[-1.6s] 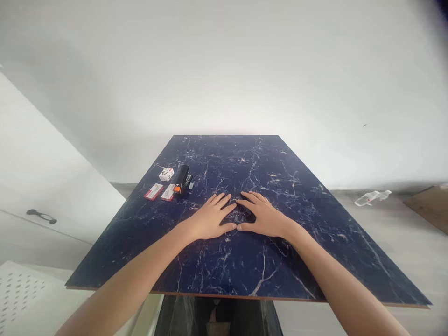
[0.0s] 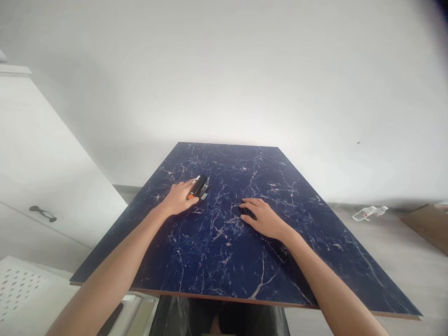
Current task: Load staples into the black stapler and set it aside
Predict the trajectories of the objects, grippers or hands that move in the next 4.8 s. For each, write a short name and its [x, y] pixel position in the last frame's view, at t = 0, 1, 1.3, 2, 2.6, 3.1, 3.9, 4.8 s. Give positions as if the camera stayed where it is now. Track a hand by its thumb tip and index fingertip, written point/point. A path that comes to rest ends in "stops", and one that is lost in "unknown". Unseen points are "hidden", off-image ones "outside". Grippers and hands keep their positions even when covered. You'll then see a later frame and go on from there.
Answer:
black stapler with orange button: [198, 188] [229, 207] stops
silver strip of staples: [204, 196] [234, 222] [234, 222] [234, 222] [234, 222] [234, 222] [234, 228] [248, 212]
small white staple box with black print: [196, 179] [229, 199] stops
flat red and white staple box: hidden [213, 193] [212, 195] [211, 194] [201, 192] hidden hidden hidden
left hand: [198, 196]/[202, 180] [215, 207]/[220, 202] [212, 204]/[215, 205] [212, 203]/[214, 204] [203, 198]/[204, 193] [206, 195]/[205, 189] [216, 213]/[222, 200] [212, 201]/[216, 200]
right hand: [243, 215]/[239, 206] [240, 214]/[243, 215] [240, 214]/[244, 216] [242, 213]/[243, 215] [254, 208]/[249, 208] [239, 223]/[234, 224] [242, 230]/[239, 233] [257, 213]/[252, 215]

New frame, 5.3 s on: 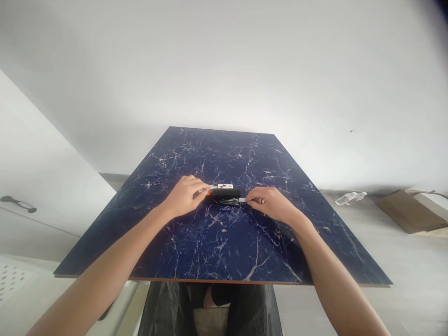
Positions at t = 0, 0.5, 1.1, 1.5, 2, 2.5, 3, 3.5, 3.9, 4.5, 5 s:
black stapler with orange button: [224, 195] [223, 195] [223, 196] [222, 195] [237, 204] stops
flat red and white staple box: hidden hidden hidden hidden [188, 187] [191, 190] [197, 183] [192, 188] [203, 202] [226, 208] [226, 211]
flat red and white staple box: [211, 188] hidden hidden hidden [215, 193] [208, 190] [206, 184] [200, 190] [208, 207] [225, 217] [227, 222]
left hand: [207, 192]/[212, 189] [208, 202]/[213, 187] [209, 202]/[214, 186] [211, 201]/[215, 185] [215, 200]/[223, 189] [190, 195]/[203, 181] [203, 185]/[202, 173] [199, 198]/[201, 181] [201, 217]/[213, 190] [231, 225]/[234, 188] [231, 218]/[233, 184]
right hand: [250, 201]/[247, 204] [256, 192]/[258, 204] [242, 209]/[253, 214] [237, 215]/[243, 216] [249, 206]/[245, 207] [248, 204]/[244, 205] [248, 202]/[243, 205] [248, 202]/[243, 205] [248, 202]/[243, 205] [246, 206]/[248, 209] [245, 205]/[246, 208]

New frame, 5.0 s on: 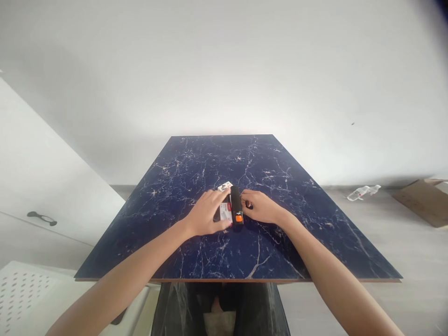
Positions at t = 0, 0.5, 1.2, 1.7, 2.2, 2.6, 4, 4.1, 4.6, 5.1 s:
black stapler with orange button: [237, 205] [237, 204] [238, 204] [283, 175] [310, 171] [308, 171] [309, 179] stops
small white staple box with black print: [225, 187] [223, 190] [226, 192] [271, 172] [295, 171] [295, 171] [290, 174] stops
flat red and white staple box: [225, 212] [226, 213] [227, 209] [273, 184] [299, 180] [299, 181] [298, 185] stops
flat red and white staple box: [227, 222] [226, 223] [228, 221] [275, 192] [300, 187] [299, 189] [297, 193] stops
left hand: [231, 218]/[230, 186] [223, 201]/[226, 193] [227, 229]/[228, 185] [275, 198]/[274, 166] [301, 194]/[296, 162] [302, 196]/[296, 163] [223, 197]/[216, 207] [222, 194]/[217, 204] [224, 198]/[214, 207] [224, 199]/[213, 207]
right hand: [244, 205]/[245, 208] [244, 205]/[245, 208] [240, 199]/[239, 200] [281, 181]/[283, 181] [305, 176]/[307, 175] [303, 174]/[305, 172] [228, 198]/[233, 202] [229, 195]/[234, 201] [229, 200]/[234, 204] [229, 201]/[228, 202]

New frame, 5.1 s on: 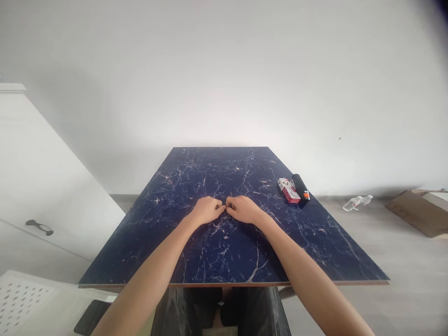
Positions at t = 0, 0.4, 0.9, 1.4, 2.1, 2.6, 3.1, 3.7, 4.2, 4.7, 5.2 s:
black stapler with orange button: [300, 188] [300, 188] [300, 188] [300, 188] [299, 182] [261, 179] [181, 181] [165, 182] [169, 183] [185, 180] [187, 179]
small white staple box with black print: [284, 184] [284, 184] [284, 184] [284, 184] [285, 182] [251, 180] [171, 183] hidden hidden [156, 182] [156, 182]
flat red and white staple box: [291, 193] [291, 193] [291, 193] [291, 193] [290, 192] [253, 189] [171, 193] hidden hidden [152, 195] [152, 195]
flat red and white staple box: [291, 200] [291, 200] [291, 200] [291, 200] [290, 199] [254, 195] [172, 200] hidden hidden [151, 203] [151, 203]
left hand: [225, 206]/[215, 214] [226, 204]/[224, 208] [223, 201]/[220, 186] [225, 204]/[219, 189] [216, 193]/[216, 188] [194, 186]/[197, 182] [161, 181]/[164, 179] [161, 180]/[164, 179] [175, 187]/[167, 176] [180, 189]/[191, 183] [179, 187]/[190, 183]
right hand: [230, 208]/[230, 209] [230, 207]/[231, 208] [231, 207]/[234, 185] [230, 204]/[236, 188] [293, 186]/[304, 184] [260, 185]/[262, 180] [179, 189]/[185, 185] [186, 175]/[182, 179] [190, 177]/[185, 181] [199, 175]/[195, 176] [196, 177]/[196, 176]

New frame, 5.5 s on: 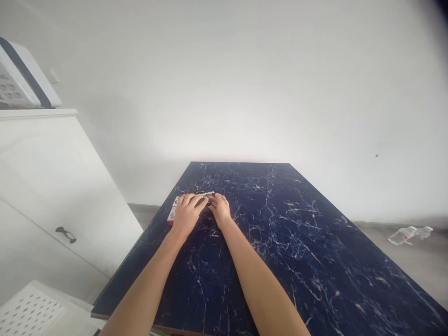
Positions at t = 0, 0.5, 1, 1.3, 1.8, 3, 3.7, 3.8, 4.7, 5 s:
black stapler with orange button: [207, 197] [208, 198] [199, 199] [197, 199] [194, 200] stops
flat red and white staple box: [171, 214] [171, 214] [171, 214] [171, 214] [171, 214] [180, 200] hidden hidden [204, 216] [204, 216]
left hand: [197, 205]/[209, 200] [198, 206]/[210, 200] [198, 204]/[199, 191] [196, 204]/[196, 192] [195, 204]/[195, 193] [178, 201]/[177, 191] [208, 217]/[208, 218] [217, 218]/[213, 228] [247, 216]/[244, 223] [244, 215]/[232, 222]
right hand: [216, 194]/[215, 195] [213, 195]/[212, 196] [208, 201]/[203, 196] [207, 203]/[201, 195] [206, 204]/[199, 198] [213, 202]/[211, 197] [220, 202]/[224, 207] [226, 211]/[235, 216] [259, 231]/[253, 220] [265, 217]/[280, 223]

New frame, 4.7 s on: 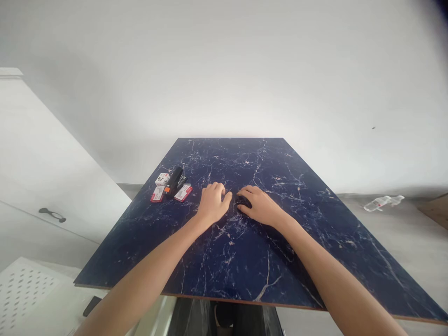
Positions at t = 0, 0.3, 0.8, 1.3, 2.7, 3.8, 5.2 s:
black stapler with orange button: [174, 181] [174, 181] [174, 181] [174, 181] [178, 180] [230, 201] [230, 202]
small white staple box with black print: [162, 178] [162, 178] [162, 178] [162, 178] [172, 176] [224, 190] [224, 190]
flat red and white staple box: [183, 192] [183, 192] [183, 192] [183, 192] [185, 192] [218, 219] [218, 219]
flat red and white staple box: [158, 193] [158, 193] [158, 193] [158, 193] hidden [209, 198] [210, 198]
left hand: [229, 191]/[226, 198] [226, 191]/[212, 197] [227, 196]/[217, 201] [233, 190]/[228, 177] [182, 188]/[177, 178] [205, 200]/[209, 196] [204, 203]/[211, 200]
right hand: [240, 205]/[235, 195] [247, 192]/[261, 196] [239, 196]/[258, 196] [238, 204]/[245, 201] [246, 181]/[232, 193] [250, 209]/[251, 207] [257, 206]/[254, 201]

